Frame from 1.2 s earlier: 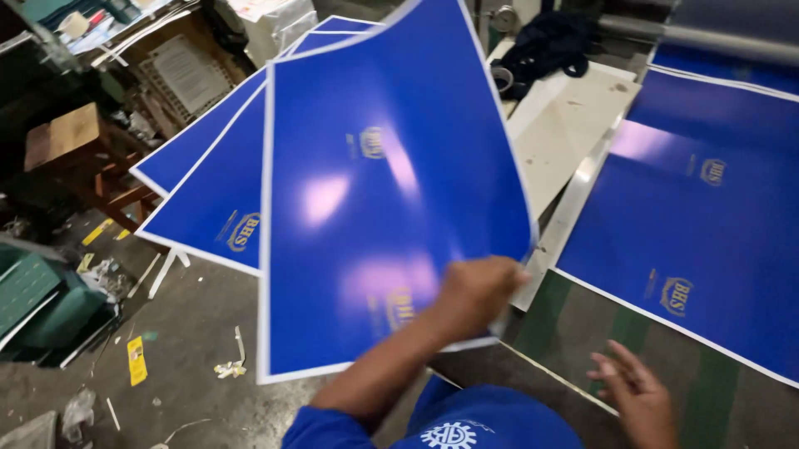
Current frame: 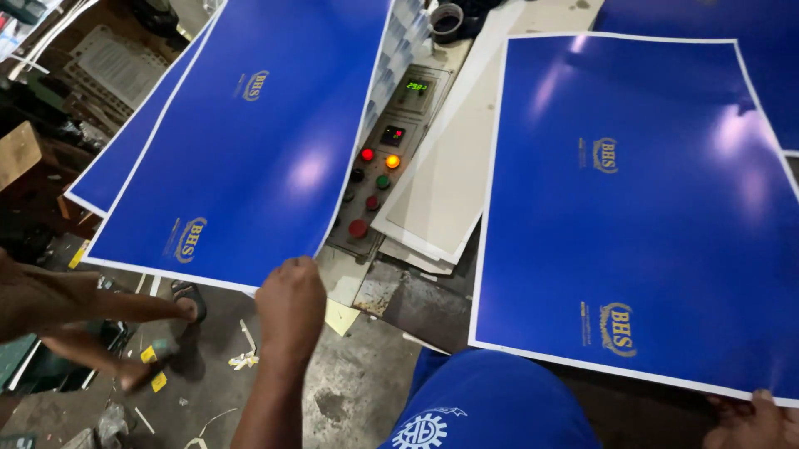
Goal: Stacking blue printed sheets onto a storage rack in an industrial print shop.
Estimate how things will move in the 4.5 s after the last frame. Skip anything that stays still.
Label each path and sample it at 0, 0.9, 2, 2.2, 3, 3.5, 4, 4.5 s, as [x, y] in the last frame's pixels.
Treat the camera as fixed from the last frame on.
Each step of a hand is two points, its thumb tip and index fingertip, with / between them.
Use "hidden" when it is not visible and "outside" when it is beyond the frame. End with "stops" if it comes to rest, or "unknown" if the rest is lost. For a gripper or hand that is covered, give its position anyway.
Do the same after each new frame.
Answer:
blue printed sheet: [637, 212] [702, 247] [734, 28] stops
blue printed sheet: [256, 143] [269, 164] [385, 192] [412, 171] [639, 238] [699, 290] [706, 262] outside
blue printed sheet: [135, 162] [135, 162] [135, 162] [135, 162] [228, 155] [287, 160] [346, 154] [359, 177]
left hand: [308, 273]/[305, 277] [347, 257]/[335, 258] [537, 269]/[530, 246] [556, 301]/[547, 264] [322, 278]/[318, 252] [360, 241]/[358, 252] [403, 234]/[404, 233] [417, 253]/[412, 280]
right hand: [741, 404]/[725, 406] [795, 448]/[796, 446] [529, 321]/[531, 283] [537, 308]/[534, 283] [753, 400]/[762, 384] outside [788, 425]/outside [730, 368]/[716, 358]

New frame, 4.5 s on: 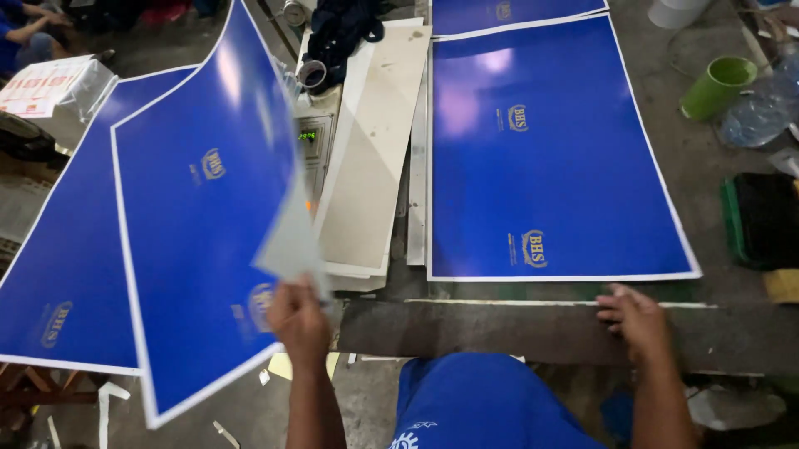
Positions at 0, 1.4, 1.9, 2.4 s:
blue printed sheet: [206, 224] [608, 140] [600, 146] [590, 153]
long off-white board: [372, 150] [360, 121] [365, 113] [389, 115]
left hand: [301, 277]/[305, 305] [398, 123]/[379, 103] [404, 84]/[382, 63] [314, 197]/[300, 178]
right hand: [615, 289]/[607, 285] [690, 303]/[699, 291] unknown

